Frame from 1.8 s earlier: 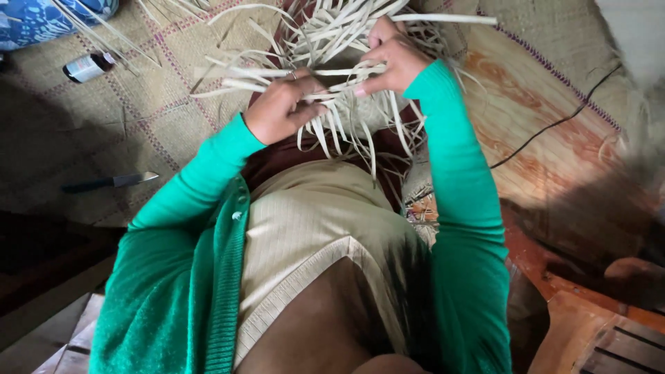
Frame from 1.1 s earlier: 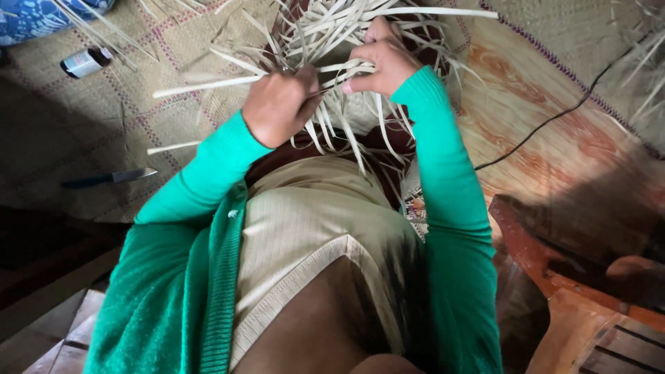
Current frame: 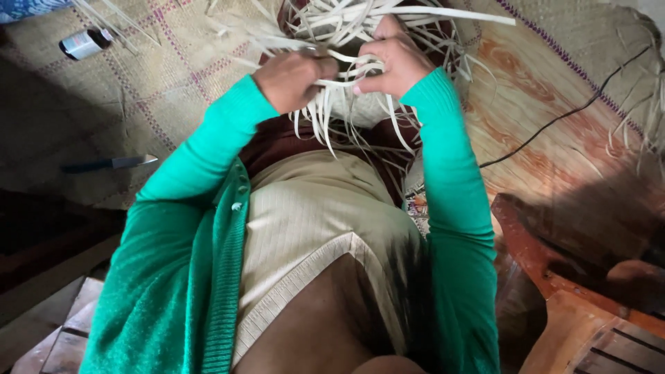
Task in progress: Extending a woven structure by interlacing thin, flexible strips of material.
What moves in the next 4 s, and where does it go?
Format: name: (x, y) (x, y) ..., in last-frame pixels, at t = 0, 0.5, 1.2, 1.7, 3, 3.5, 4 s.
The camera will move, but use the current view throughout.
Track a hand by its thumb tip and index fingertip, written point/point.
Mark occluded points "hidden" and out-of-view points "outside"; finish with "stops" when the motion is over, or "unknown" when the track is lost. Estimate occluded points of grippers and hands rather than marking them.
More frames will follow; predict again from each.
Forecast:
partly woven straw basket: (351, 64) (346, 64) (351, 67) (350, 67) (345, 65) (353, 53) (404, 12)
left hand: (311, 86)/(326, 78) (319, 83)/(318, 80) (330, 90)/(328, 81) (316, 86)/(311, 86) (319, 80)/(313, 86) (328, 84)/(327, 89) (356, 60)/(351, 62)
right hand: (356, 92)/(360, 67) (348, 91)/(351, 61) (352, 96)/(360, 69) (350, 94)/(361, 68) (388, 70)/(403, 32) (309, 145)/(323, 126) (317, 116)/(316, 98)

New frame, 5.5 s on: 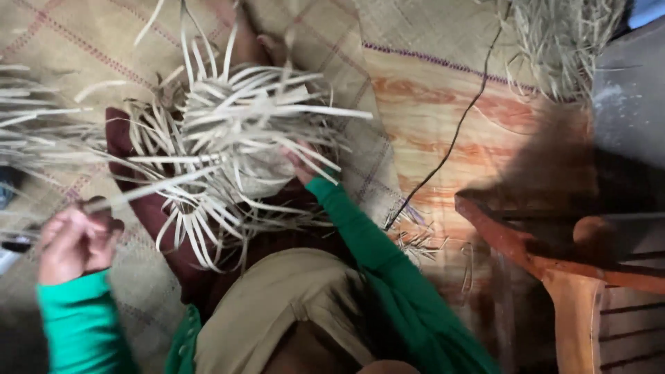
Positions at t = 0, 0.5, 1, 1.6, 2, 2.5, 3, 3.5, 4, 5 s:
partly woven straw basket: (247, 140) (251, 141) (243, 141) (225, 139) (203, 157) (203, 153) (205, 154) (214, 151) stops
left hand: (96, 222)/(100, 228) (136, 209)/(112, 167) (221, 172)/(208, 173) (210, 158)/(201, 165) (205, 178)/(196, 183) (212, 186)/(208, 184) (222, 179)/(218, 178) (209, 174)/(214, 172) (208, 178)/(216, 176) (207, 179)/(210, 178)
right hand: (284, 153)/(286, 148) (298, 140)/(307, 135) (277, 187)/(290, 167) (272, 151)/(275, 132) (303, 207)/(299, 182) (231, 206)/(227, 200) (240, 162)/(233, 154) (235, 171)/(233, 169) (221, 162)/(212, 155) (237, 176)/(237, 177)

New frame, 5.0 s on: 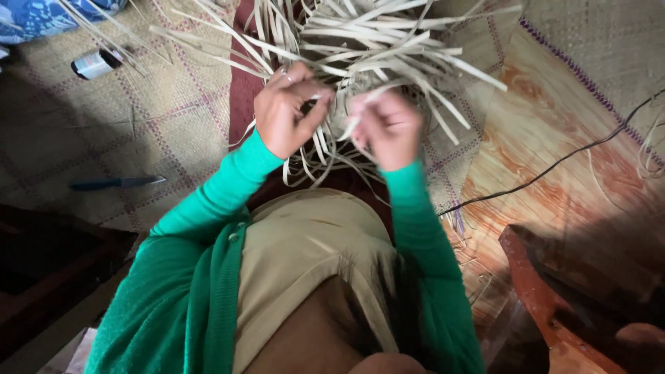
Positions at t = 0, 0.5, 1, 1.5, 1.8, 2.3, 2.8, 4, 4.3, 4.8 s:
partly woven straw basket: (348, 68) (354, 60) (362, 65) (357, 64) (351, 68) (356, 73) (344, 69) (349, 76) (355, 80) (345, 78)
left hand: (329, 93)/(329, 93) (339, 99)/(334, 95) (337, 101)/(330, 100) (338, 106)/(333, 100) (329, 103)/(326, 106) (334, 109)/(326, 109) (323, 98)/(320, 104) (335, 92)/(327, 100) (342, 100)/(331, 102) (332, 91)/(328, 99)
right hand: (360, 105)/(358, 106) (358, 100)/(351, 98) (381, 89)/(376, 75) (351, 95)/(354, 92) (328, 126)/(332, 120) (399, 110)/(393, 103) (339, 125)/(331, 122) (364, 99)/(371, 98) (359, 92)/(352, 77) (344, 132)/(348, 126)

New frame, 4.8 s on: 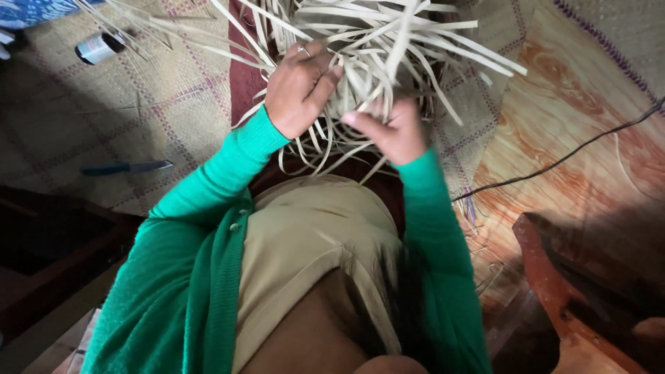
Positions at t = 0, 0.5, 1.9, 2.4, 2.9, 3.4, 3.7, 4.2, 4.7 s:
partly woven straw basket: (348, 57) (351, 60) (358, 58) (352, 48) (346, 43) (347, 40) (343, 40) (345, 36) (339, 33)
left hand: (335, 72)/(330, 81) (341, 78)/(331, 86) (354, 75)/(340, 84) (346, 75)/(329, 75) (345, 76)/(329, 75) (345, 83)/(331, 85) (345, 79)/(332, 71) (341, 73)/(328, 64) (343, 80)/(329, 75)
right hand: (346, 116)/(351, 109) (352, 102)/(354, 97) (509, 51)/(526, 19) (349, 98)/(355, 101) (345, 77)/(352, 72) (353, 68)/(337, 61) (346, 70)/(350, 67) (348, 93)/(353, 85) (354, 72)/(352, 64)

